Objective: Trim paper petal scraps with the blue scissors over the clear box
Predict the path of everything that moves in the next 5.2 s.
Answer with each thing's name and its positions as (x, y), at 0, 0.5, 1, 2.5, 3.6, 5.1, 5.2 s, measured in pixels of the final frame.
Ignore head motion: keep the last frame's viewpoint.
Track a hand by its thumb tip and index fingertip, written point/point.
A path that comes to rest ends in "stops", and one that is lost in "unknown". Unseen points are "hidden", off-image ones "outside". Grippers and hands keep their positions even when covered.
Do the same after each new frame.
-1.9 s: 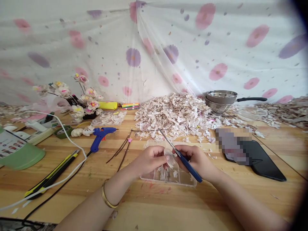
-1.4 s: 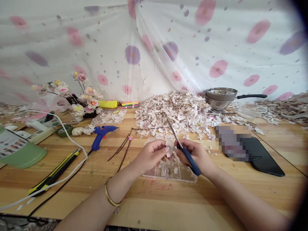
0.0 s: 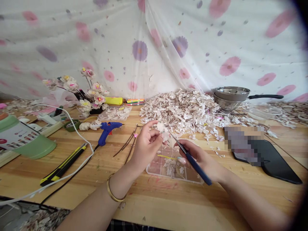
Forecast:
blue-handled scissors: (187, 154) (184, 152) (183, 148) (189, 152) (192, 153) (202, 154) (203, 154)
white paper petal: (162, 130) (161, 129) (158, 126) (166, 132) (166, 135) (171, 145) (172, 146)
left hand: (167, 134)/(159, 123) (165, 134)/(158, 122) (161, 132)/(154, 119) (168, 137)/(163, 123) (166, 137)/(163, 123) (174, 144)/(168, 125) (174, 145)/(168, 125)
right hand: (177, 158)/(175, 149) (177, 156)/(176, 146) (181, 153)/(181, 140) (189, 156)/(178, 157) (191, 160)/(180, 159) (201, 163)/(194, 163) (202, 164)/(194, 164)

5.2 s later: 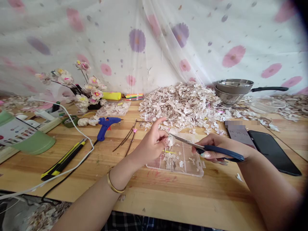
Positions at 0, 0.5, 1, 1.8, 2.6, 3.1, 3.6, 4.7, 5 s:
blue-handled scissors: (203, 148) (207, 150) (210, 153) (203, 156) (190, 136) (196, 138) (187, 140) stops
white paper petal: (171, 140) (173, 143) (174, 148) (169, 143) (177, 149) (179, 139) (178, 142) (176, 140) (176, 140)
left hand: (174, 138)/(167, 119) (177, 144)/(168, 121) (177, 150)/(172, 125) (171, 146)/(168, 124) (180, 151)/(178, 136) (181, 143)/(179, 147) (181, 143)/(179, 147) (176, 142)/(178, 145) (176, 143)/(179, 145)
right hand: (202, 158)/(194, 158) (205, 160)/(199, 161) (210, 165)/(204, 164) (220, 166)/(195, 164) (181, 147)/(183, 135) (183, 142)/(188, 131) (183, 146)/(184, 134) stops

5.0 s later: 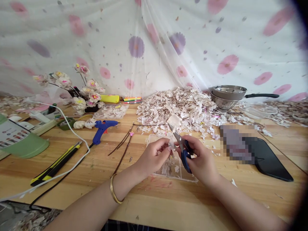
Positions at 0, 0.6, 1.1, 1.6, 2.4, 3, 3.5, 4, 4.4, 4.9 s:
blue-handled scissors: (181, 144) (180, 149) (184, 146) (187, 142) (188, 141) (185, 151) (182, 156) (180, 148) (180, 148) (182, 151)
white paper petal: (171, 144) (170, 144) (172, 145) (172, 145) (172, 144) (141, 117) (156, 129) (157, 130) (158, 132) (161, 132)
left hand: (172, 147)/(174, 150) (174, 148)/(175, 150) (174, 149)/(174, 151) (174, 149)/(174, 153) (173, 146)/(174, 151) (142, 119)/(144, 124) (157, 130)/(158, 137) (158, 132)/(160, 139) (160, 134)/(161, 141) (163, 134)/(163, 142)
right hand: (180, 152)/(180, 140) (180, 152)/(178, 142) (179, 150)/(181, 139) (177, 148)/(183, 137) (178, 144)/(181, 136) (188, 155)/(185, 152) (176, 160)/(170, 150) (172, 156)/(175, 143) (175, 155)/(176, 143) (172, 155)/(170, 149)

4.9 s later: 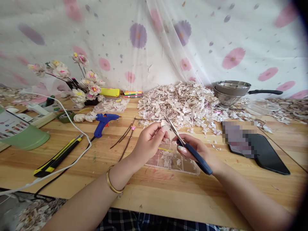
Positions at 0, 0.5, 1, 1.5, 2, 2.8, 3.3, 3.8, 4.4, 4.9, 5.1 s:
blue-handled scissors: (186, 145) (186, 145) (186, 145) (184, 145) (185, 145) (184, 140) (185, 145) (195, 143) (191, 144) stops
white paper petal: (165, 125) (165, 124) (167, 126) (166, 126) (165, 126) (164, 128) (164, 129) (176, 144) (176, 146) (177, 142) (177, 140)
left hand: (167, 127)/(167, 135) (166, 126)/(165, 135) (169, 131)/(168, 139) (168, 130)/(167, 139) (168, 130)/(167, 137) (166, 130)/(168, 137) (166, 131)/(166, 137) (177, 144)/(171, 153) (176, 146)/(171, 153) (177, 145)/(176, 145) (178, 145)/(180, 137)

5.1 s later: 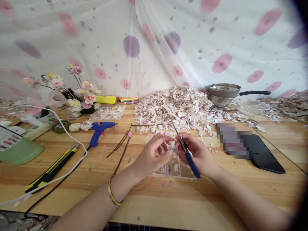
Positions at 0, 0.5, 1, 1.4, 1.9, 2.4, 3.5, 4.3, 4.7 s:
blue-handled scissors: (185, 149) (187, 149) (188, 147) (184, 150) (191, 143) (189, 145) (187, 148) (178, 158) (178, 157)
white paper petal: (172, 145) (171, 146) (172, 146) (171, 146) (172, 149) (168, 145) (173, 149) (161, 134) (162, 135)
left hand: (173, 151)/(175, 142) (173, 146)/(172, 144) (170, 147)/(173, 145) (171, 146)/(172, 144) (173, 149)/(174, 151) (169, 144)/(170, 145) (173, 148)/(172, 150) (160, 135)/(159, 143) (162, 135)/(160, 143)
right hand: (176, 151)/(176, 141) (176, 150)/(177, 139) (178, 149)/(178, 138) (176, 151)/(177, 139) (180, 143)/(184, 131) (178, 145)/(181, 134) (176, 150)/(178, 136) (170, 164)/(164, 155) (170, 164)/(164, 154)

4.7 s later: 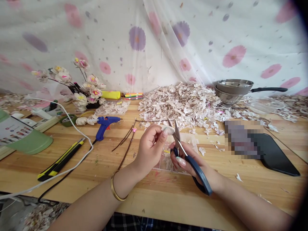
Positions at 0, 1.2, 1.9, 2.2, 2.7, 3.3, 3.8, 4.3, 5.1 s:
blue-handled scissors: (185, 153) (183, 154) (182, 154) (182, 153) (182, 153) (183, 152) (183, 152) (186, 150) (192, 150)
left hand: (169, 131)/(166, 138) (165, 131)/(165, 139) (168, 137)/(167, 143) (168, 136)/(168, 141) (168, 135)/(167, 141) (165, 133)/(165, 139) (163, 131)/(162, 139) (163, 131)/(161, 139) (166, 132)/(162, 142)
right hand: (177, 160)/(170, 150) (176, 159)/(169, 150) (174, 158)/(167, 154) (174, 159)/(168, 151) (172, 157)/(169, 150) (171, 157)/(169, 148) (174, 158)/(170, 150) (176, 158)/(173, 152) (184, 158)/(181, 155)

